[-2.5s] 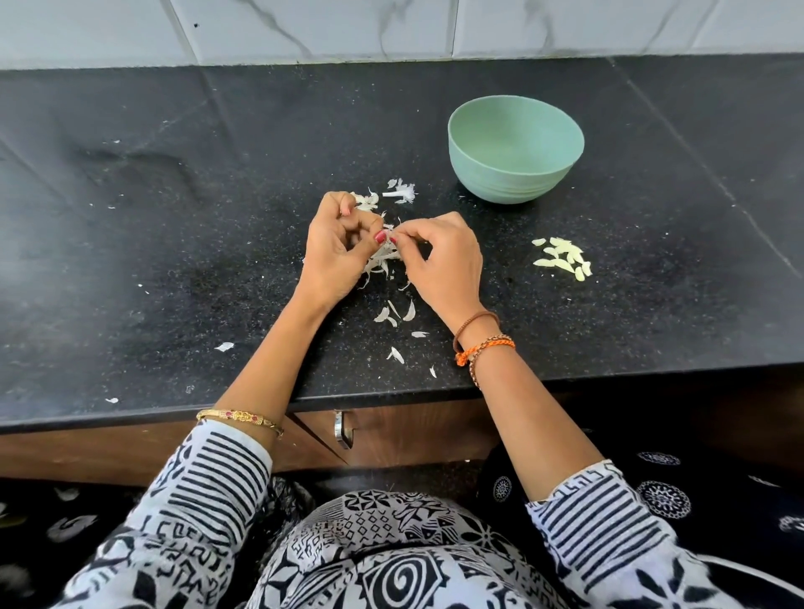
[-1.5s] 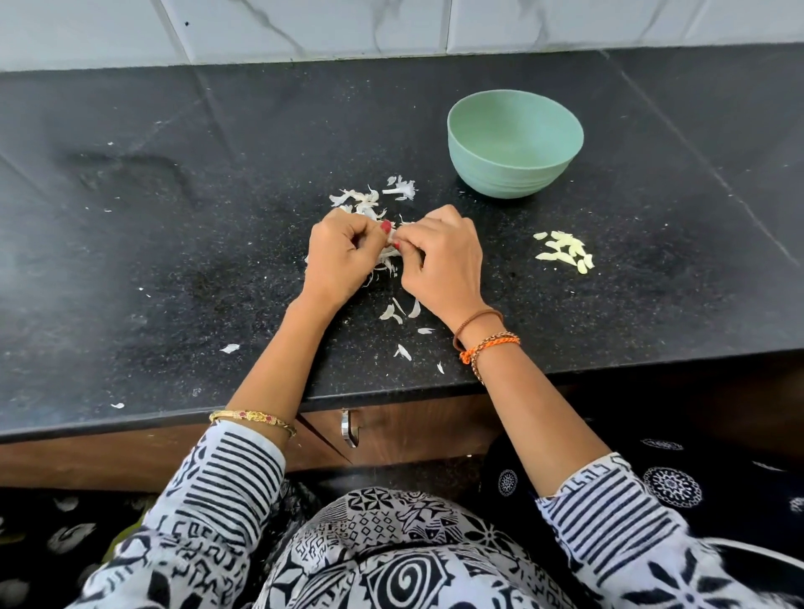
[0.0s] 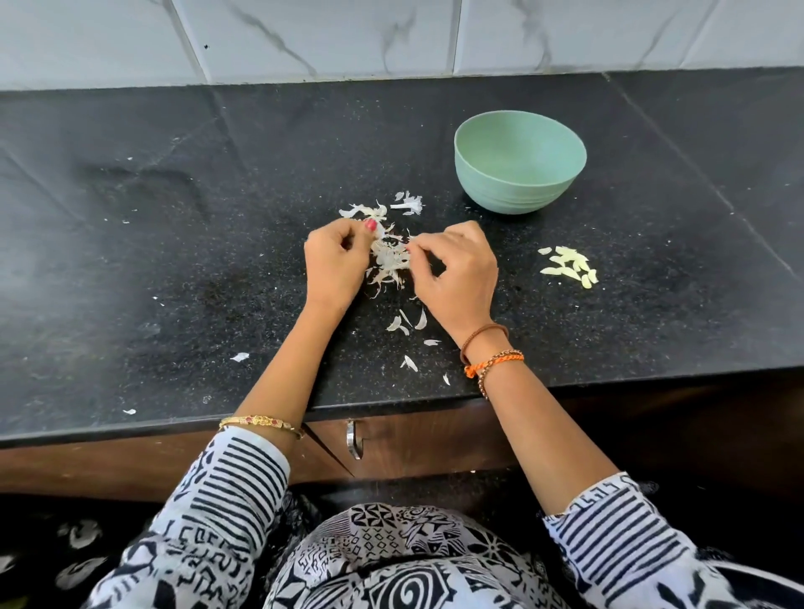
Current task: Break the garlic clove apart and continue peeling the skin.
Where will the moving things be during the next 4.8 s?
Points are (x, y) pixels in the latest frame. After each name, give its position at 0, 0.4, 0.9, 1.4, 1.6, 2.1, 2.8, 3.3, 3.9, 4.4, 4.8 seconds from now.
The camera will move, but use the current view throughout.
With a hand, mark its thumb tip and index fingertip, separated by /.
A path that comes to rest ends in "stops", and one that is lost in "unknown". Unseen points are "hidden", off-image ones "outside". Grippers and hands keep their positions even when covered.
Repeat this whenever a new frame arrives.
small garlic clove: (377, 232) (388, 238) (402, 247) (393, 237) (389, 234) (397, 245) (539, 230) hidden hidden hidden hidden
left hand: (369, 218)/(372, 245) (385, 223)/(383, 243) (395, 233)/(386, 253) (386, 224)/(385, 261) (382, 218)/(385, 253) (388, 226)/(380, 267) (385, 249)/(405, 243) (365, 235)/(375, 225) (310, 187)/(321, 172) (325, 203)/(330, 197) (334, 209)/(340, 199)
right hand: (417, 238)/(412, 250) (407, 237)/(400, 216) (405, 241)/(405, 252) (418, 240)/(410, 258) (407, 234)/(415, 260) (403, 248)/(398, 251) (546, 225)/(539, 220) (562, 242)/(562, 239) (359, 221)/(360, 205) (359, 247)/(364, 231) (362, 222)/(361, 228)

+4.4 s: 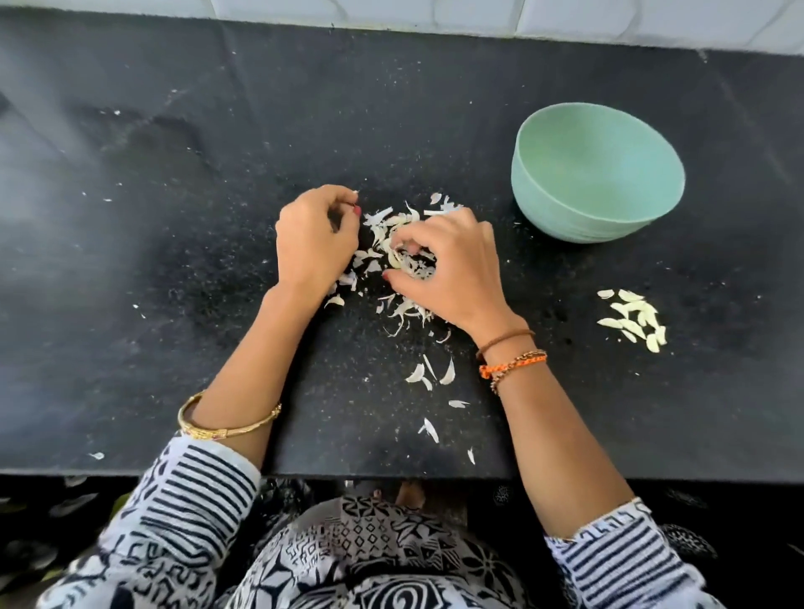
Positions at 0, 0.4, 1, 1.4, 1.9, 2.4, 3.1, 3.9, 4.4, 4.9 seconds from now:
left hand: (346, 203)/(352, 194) (356, 212)/(364, 200) (403, 217)/(409, 199) (418, 229)/(417, 217) (407, 228)/(406, 207) (416, 217)/(415, 217) (397, 221)/(395, 242) (412, 219)/(406, 245) (405, 217)/(398, 235) (408, 221)/(395, 240)
right hand: (382, 267)/(389, 247) (389, 236)/(386, 239) (428, 217)/(419, 203) (428, 218)/(427, 210) (428, 214)/(420, 206) (434, 213)/(422, 216) (422, 223)/(420, 234) (436, 222)/(427, 243) (425, 226)/(416, 226) (427, 229)/(423, 246)

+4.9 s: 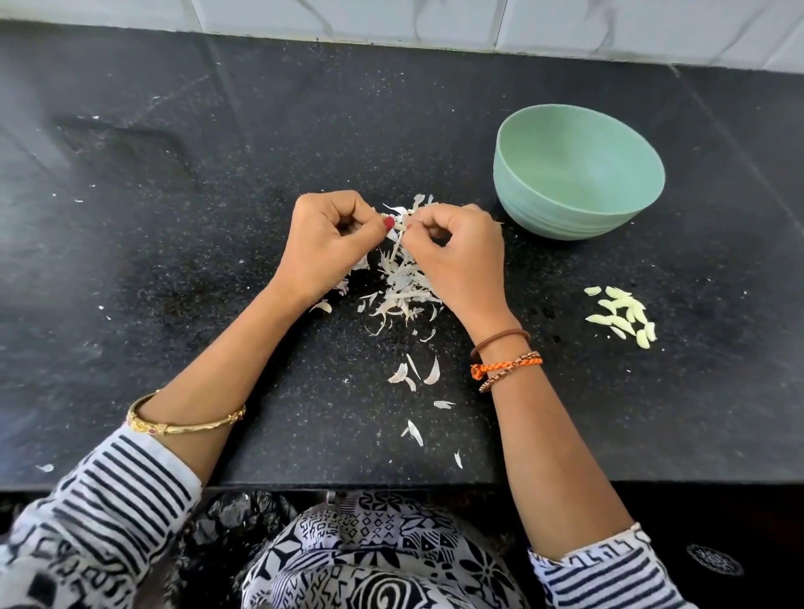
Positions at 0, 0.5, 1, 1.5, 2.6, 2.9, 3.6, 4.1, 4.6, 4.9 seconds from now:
left hand: (388, 216)/(375, 235) (394, 214)/(382, 231) (387, 206)/(383, 219) (393, 204)/(386, 221) (389, 203)/(383, 222) (387, 210)/(382, 225) (384, 207)/(371, 227) (396, 213)/(380, 234) stops
right hand: (408, 224)/(404, 240) (412, 225)/(420, 245) (412, 225)/(400, 220) (407, 224)/(399, 221) (412, 213)/(414, 223) (411, 217)/(401, 210) (405, 219)/(396, 221) (435, 200)/(420, 200) (400, 227)/(399, 220) (381, 235)/(390, 229)

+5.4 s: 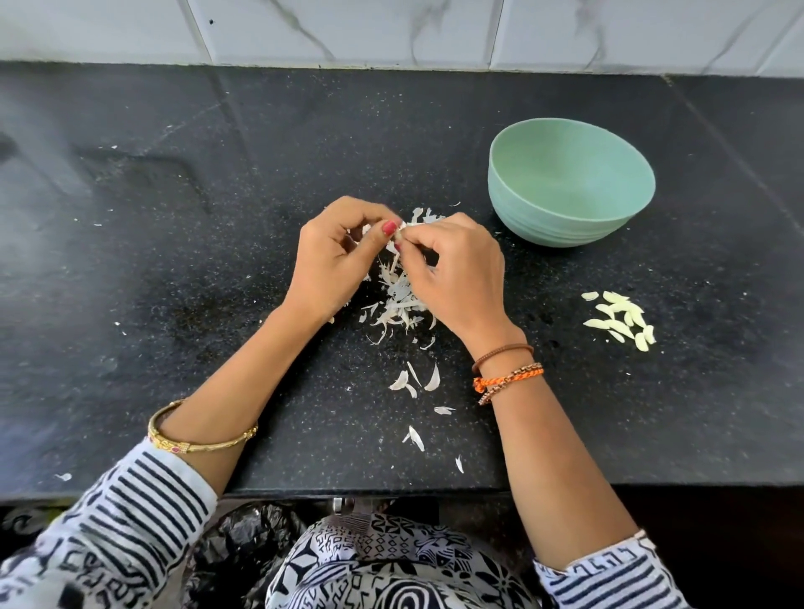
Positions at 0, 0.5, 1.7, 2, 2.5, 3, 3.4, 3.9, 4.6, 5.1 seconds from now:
small garlic clove: (398, 232) (393, 237) (396, 232) (410, 232) (378, 223) (446, 233) (486, 244) (532, 257) hidden hidden
left hand: (393, 217)/(400, 219) (386, 220)/(389, 243) (387, 208)/(388, 244) (395, 213)/(395, 237) (369, 216)/(356, 243) (412, 241)/(404, 255) (415, 258)/(406, 264) (413, 266)/(413, 260) (409, 267)/(410, 262) (370, 231)/(382, 224)
right hand: (403, 234)/(400, 250) (403, 237)/(399, 251) (410, 225)/(399, 228) (422, 232)/(416, 233) (430, 232)/(420, 239) (453, 233)/(448, 229) (475, 231)/(468, 227) (533, 260)/(531, 256) (653, 306)/(633, 292) (470, 268)/(438, 237)

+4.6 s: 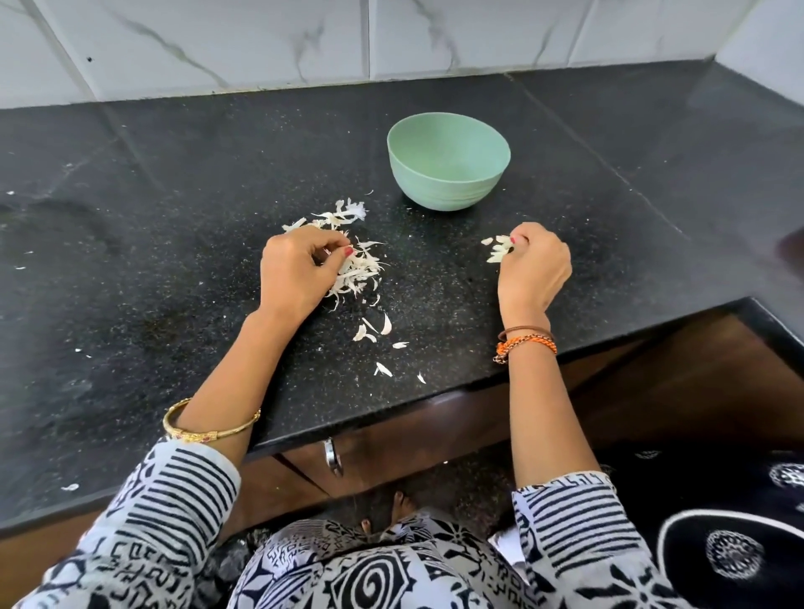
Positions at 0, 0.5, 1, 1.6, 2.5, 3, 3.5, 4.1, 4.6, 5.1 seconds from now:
small garlic clove: hidden hidden hidden hidden (344, 218) (337, 227) (333, 226) (337, 231) (332, 228) (342, 228)
left hand: (345, 245)/(345, 241) (306, 221)/(314, 214) (277, 229)/(279, 213) (269, 224)/(271, 211) (298, 228)/(306, 217) (328, 229)/(335, 220) (332, 226)/(337, 224) (327, 228)/(335, 229) (318, 224)/(320, 241) (336, 226)/(340, 220)
right hand: (529, 237)/(515, 231) (394, 234)/(363, 215) (321, 242)/(313, 227) (291, 232)/(295, 230) (351, 218)/(337, 213) (353, 226)/(341, 219) (347, 226)/(335, 222) (339, 236)/(333, 233) (342, 232)/(333, 227) (352, 226)/(342, 224)

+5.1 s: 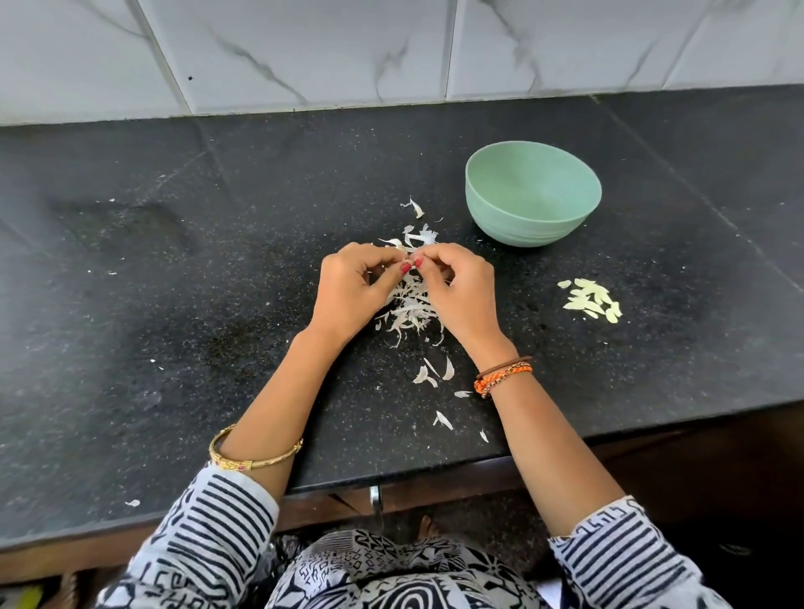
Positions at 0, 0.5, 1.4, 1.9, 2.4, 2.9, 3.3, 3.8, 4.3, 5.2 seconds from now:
small garlic clove: (411, 260) (406, 263) (414, 252) (416, 254) (411, 263) (414, 267) (417, 260) (393, 244) (407, 250) (416, 263)
left hand: (406, 259)/(410, 252) (400, 263)/(408, 254) (411, 262)/(410, 265) (406, 259)/(405, 254) (409, 261)/(405, 258) (402, 261)/(406, 281) (404, 251)/(413, 248) (379, 236)/(387, 243) (395, 243)/(400, 242) (410, 252)/(409, 263)
right hand: (421, 258)/(411, 256) (415, 263)/(409, 251) (424, 254)/(415, 243) (420, 257)/(416, 250) (413, 264)/(404, 254) (431, 259)/(418, 261) (421, 265)/(413, 256) (445, 253)/(427, 256) (418, 261)/(412, 247) (427, 259)/(423, 272)

